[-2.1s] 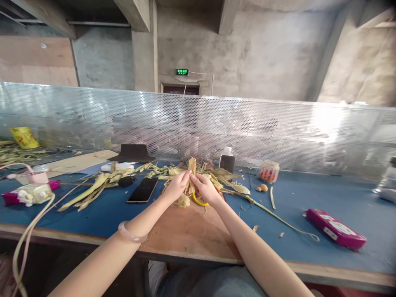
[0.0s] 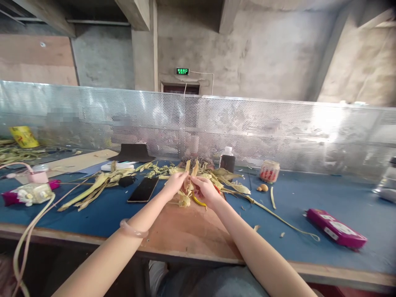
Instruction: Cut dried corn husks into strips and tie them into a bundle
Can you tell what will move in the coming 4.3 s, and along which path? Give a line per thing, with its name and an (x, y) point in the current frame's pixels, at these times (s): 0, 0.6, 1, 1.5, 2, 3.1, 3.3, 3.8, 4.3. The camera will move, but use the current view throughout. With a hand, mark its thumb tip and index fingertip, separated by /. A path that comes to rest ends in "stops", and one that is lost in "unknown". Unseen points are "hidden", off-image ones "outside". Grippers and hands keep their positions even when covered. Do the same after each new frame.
scissors with red and yellow handles: (199, 200) (199, 200) (199, 200) (199, 200) (198, 189) (225, 198) (235, 199) (243, 208) (249, 211)
dried corn husk piece: (190, 177) (188, 174) (189, 172) (186, 170) (183, 167) (205, 189) (217, 191) (223, 202) (227, 207)
left hand: (189, 172)/(191, 181) (189, 169)/(193, 174) (191, 169)/(197, 173) (187, 165)/(193, 168) (183, 164)/(190, 166) (205, 175)/(214, 179) (215, 177)/(225, 180) (221, 185)/(230, 192) (223, 189)/(232, 196)
right hand: (191, 176)/(195, 185) (192, 175)/(196, 185) (195, 178)/(194, 184) (224, 190)/(226, 195) (202, 191)/(205, 188) (216, 206)/(219, 207) (224, 208)/(227, 210) (230, 219)/(234, 217) (237, 223)/(240, 223)

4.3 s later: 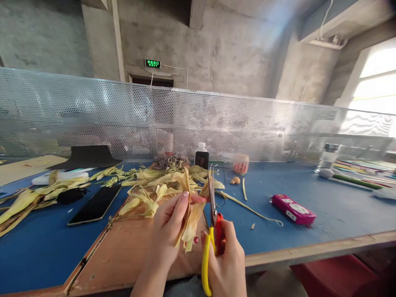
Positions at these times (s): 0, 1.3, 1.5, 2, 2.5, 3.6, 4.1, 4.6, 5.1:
scissors with red and yellow handles: (213, 221) (219, 226) (217, 225) (221, 229) (220, 230) (220, 229) (220, 226) (219, 228) (217, 230)
dried corn husk piece: (192, 217) (194, 220) (193, 221) (193, 224) (194, 228) (195, 230) stops
left hand: (187, 196)/(200, 201) (190, 198)/(202, 209) (190, 198)/(201, 209) (190, 198)/(201, 211) (193, 199)/(202, 216) (193, 201)/(204, 216) (195, 202)/(205, 219) (193, 204)/(200, 223) (192, 202)/(199, 222)
right hand: (207, 231)/(211, 229) (210, 236)/(214, 233) (210, 237)/(214, 234) (211, 239)/(218, 233) (210, 242)/(216, 234) (210, 241)/(216, 239) (211, 239)/(218, 233) (212, 242)/(219, 243) (209, 244)/(220, 252)

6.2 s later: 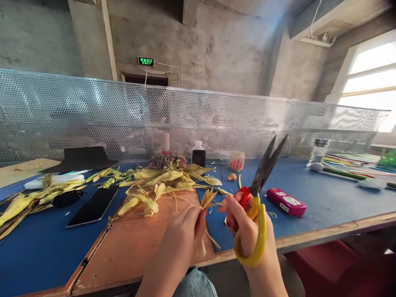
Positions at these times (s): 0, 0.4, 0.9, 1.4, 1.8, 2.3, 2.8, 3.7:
scissors with red and yellow handles: (255, 193) (244, 182) (215, 179) (214, 203) (214, 220) (219, 229) (224, 233) (226, 237)
dried corn husk piece: (205, 206) (197, 227) (194, 233) (183, 214) (190, 220) (195, 225) (199, 230) (203, 230)
left hand: (206, 213)/(207, 222) (201, 215)/(202, 226) (203, 214)/(201, 230) (182, 201)/(184, 215) (188, 205)/(193, 219) (195, 211)/(199, 226) (202, 217)/(204, 236) (205, 218)/(207, 237)
right hand: (228, 197)/(234, 204) (223, 193)/(228, 191) (208, 199)/(211, 191) (201, 210)/(208, 218) (201, 228)/(209, 239) (204, 235)/(209, 248) (210, 239)/(208, 235) (209, 235)/(202, 243)

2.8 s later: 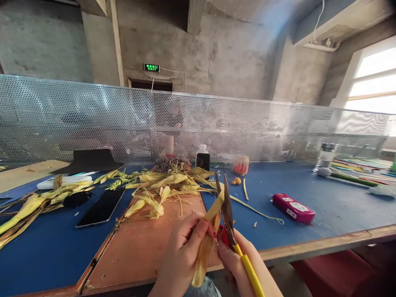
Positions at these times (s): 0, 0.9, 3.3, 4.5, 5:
scissors with red and yellow handles: (231, 236) (234, 240) hidden (217, 205) (206, 208)
dried corn husk piece: (207, 233) (211, 233) (197, 218) (196, 188) (197, 187)
left hand: (210, 220)/(212, 239) (213, 220)/(214, 239) (201, 209)/(203, 219) (199, 190)/(205, 188) (195, 191)/(198, 196)
right hand: (217, 242)/(214, 238) (217, 238)/(209, 245) unknown

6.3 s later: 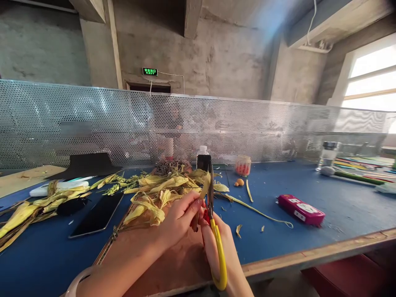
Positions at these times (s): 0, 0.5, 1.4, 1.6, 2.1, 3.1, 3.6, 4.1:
scissors with red and yellow handles: (211, 215) (211, 215) (213, 217) (213, 217) (215, 217) (216, 218) (223, 215) (224, 215)
dried corn husk piece: (202, 196) (203, 197) (203, 197) (202, 197) (203, 199) (202, 204) (199, 209) (193, 210)
left hand: (203, 201)/(203, 211) (203, 201)/(201, 213) (202, 200)/(198, 214) (202, 201)/(199, 214) (203, 202)/(199, 216) (204, 204)/(200, 218) (206, 209)/(197, 186) (193, 209)/(200, 188)
right hand: (202, 219)/(195, 222) (201, 217)/(197, 224) (204, 219)/(199, 228) (203, 218)/(198, 223) (206, 223)/(202, 231) (205, 218)/(206, 231) (215, 213)/(207, 232) (216, 213)/(207, 232)

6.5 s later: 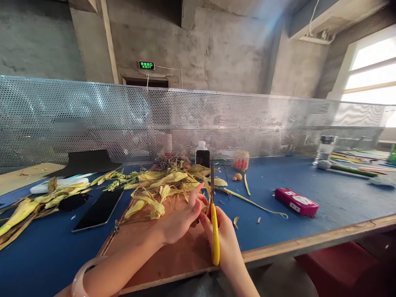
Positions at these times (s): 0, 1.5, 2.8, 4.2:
scissors with red and yellow handles: (213, 206) (217, 206) hidden (208, 213)
dried corn husk piece: hidden (195, 218) (193, 200) (195, 199)

